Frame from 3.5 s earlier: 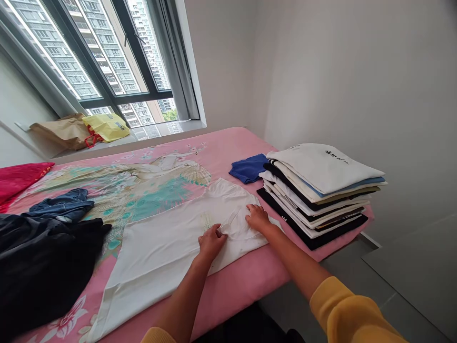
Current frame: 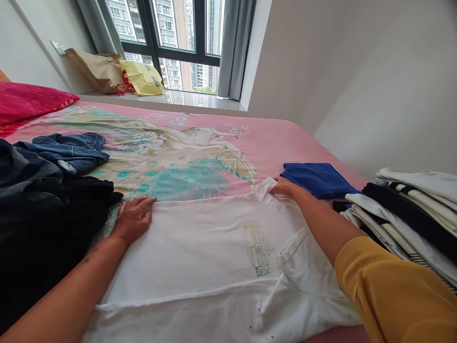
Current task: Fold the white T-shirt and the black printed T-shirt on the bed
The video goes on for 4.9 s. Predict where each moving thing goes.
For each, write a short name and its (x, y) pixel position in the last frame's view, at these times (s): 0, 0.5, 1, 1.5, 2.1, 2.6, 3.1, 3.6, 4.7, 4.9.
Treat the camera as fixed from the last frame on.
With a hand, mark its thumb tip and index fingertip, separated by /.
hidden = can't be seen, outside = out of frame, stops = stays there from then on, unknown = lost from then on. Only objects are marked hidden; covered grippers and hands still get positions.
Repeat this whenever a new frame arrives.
white T-shirt: (221, 262) (228, 274) (245, 292) (251, 298) (243, 296) (245, 286) (236, 285) (235, 292) (252, 283) (254, 284)
left hand: (149, 211)/(156, 200) (133, 223)/(136, 223) (112, 289)/(124, 284) (119, 285)/(144, 266) (176, 277)/(187, 261) (143, 266)/(148, 242) (140, 262)/(144, 237) (141, 262)/(145, 238) (156, 276)/(161, 247) (129, 279)/(144, 250)
right hand: (271, 191)/(271, 183) (300, 196)/(294, 190) (333, 263)/(318, 250) (350, 271)/(327, 256) (300, 282)/(299, 282) (302, 230)/(297, 218) (320, 218)/(321, 228) (310, 246)/(311, 238) (268, 241)/(259, 225) (268, 241)/(260, 225)

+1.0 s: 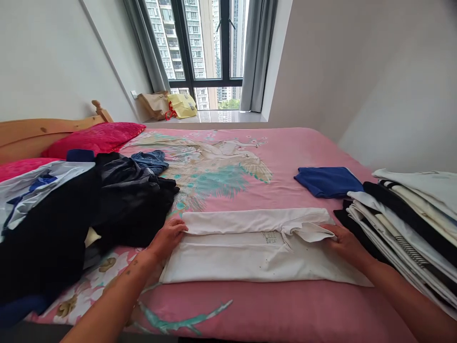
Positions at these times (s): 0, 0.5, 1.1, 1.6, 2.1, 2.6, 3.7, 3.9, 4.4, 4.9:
left hand: (185, 232)/(188, 232) (189, 228)/(199, 223) (216, 232)/(221, 226) (196, 227)/(197, 215) (194, 225)/(194, 213) (195, 225)/(195, 213) (203, 232)/(205, 218) (190, 232)/(195, 219) (187, 230)/(187, 222) (184, 236)/(192, 226)
right hand: (325, 238)/(316, 230) (333, 239)/(318, 230) (292, 240)/(293, 242) (305, 216)/(303, 208) (322, 209)/(325, 218) (306, 223)/(309, 219) (278, 223)/(272, 213) stops

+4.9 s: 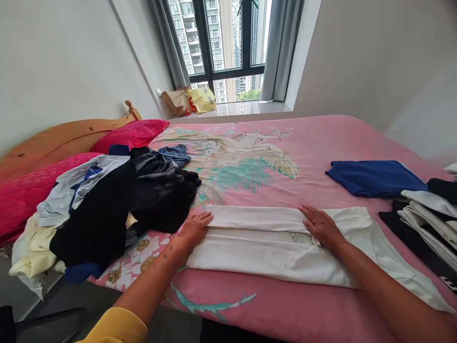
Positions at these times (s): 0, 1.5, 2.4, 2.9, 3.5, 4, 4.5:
white T-shirt: (289, 246) (276, 237) (275, 275) (269, 268) (273, 256) (273, 259) (261, 265)
left hand: (207, 225)/(214, 216) (203, 248)/(196, 246) (207, 265)/(210, 248) (276, 278)/(277, 261) (372, 279)/(368, 253) (372, 279)/(367, 252) (369, 280)/(361, 254)
right hand: (304, 220)/(299, 209) (409, 291)/(386, 267) (410, 309)/(388, 282) (385, 249)/(381, 253) (405, 246)/(391, 243) (399, 237)/(395, 236) (367, 250)/(361, 236)

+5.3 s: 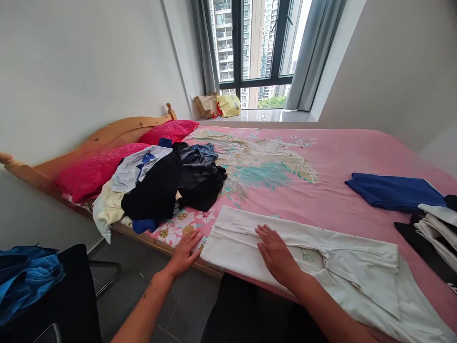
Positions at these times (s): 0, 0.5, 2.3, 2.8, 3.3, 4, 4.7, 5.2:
white T-shirt: (311, 262) (311, 262) (339, 249) (336, 256) (335, 258) (341, 262) (342, 265) (347, 268)
left hand: (199, 249)/(204, 235) (206, 258)/(204, 236) (384, 239)/(362, 219) (407, 278)/(394, 251) (409, 286)/(397, 259) (363, 267)/(354, 244) (303, 279)/(288, 248) (298, 292)/(295, 266)
right hand: (261, 242)/(255, 229) (220, 234)/(219, 223) unknown

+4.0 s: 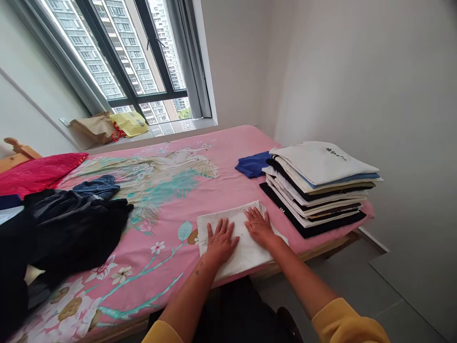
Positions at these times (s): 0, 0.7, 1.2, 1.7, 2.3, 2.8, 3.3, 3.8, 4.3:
white T-shirt: (237, 240) (237, 243) (237, 244) (231, 249) (200, 202) (193, 219) (199, 250) (202, 249) (203, 249)
left hand: (239, 238)/(235, 223) (208, 278)/(195, 257) (203, 295)/(199, 271) (203, 285)/(203, 283) (165, 209)/(166, 207) (170, 250)/(178, 244) (164, 314)/(174, 300) (171, 253)/(168, 261) (174, 244)/(170, 250)
right hand: (246, 221)/(244, 211) (246, 224)/(245, 213) (213, 227)/(210, 217) unknown

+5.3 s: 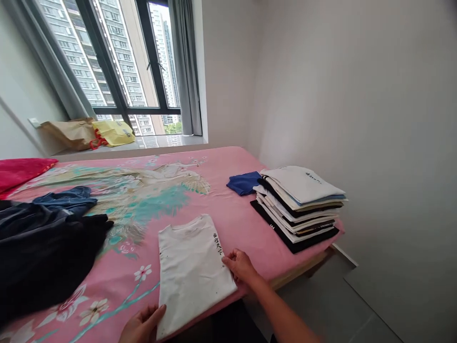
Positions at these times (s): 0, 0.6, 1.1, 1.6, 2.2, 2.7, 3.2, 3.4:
white T-shirt: (193, 271) (191, 271) (185, 299) (184, 300) (185, 300) (177, 314) (156, 302) (160, 307)
left hand: (169, 304)/(165, 313) (167, 326)/(163, 331) outside (182, 285)/(181, 271) (182, 286)/(181, 270) (153, 267)/(180, 251) (102, 312)/(126, 287) outside/(103, 307)

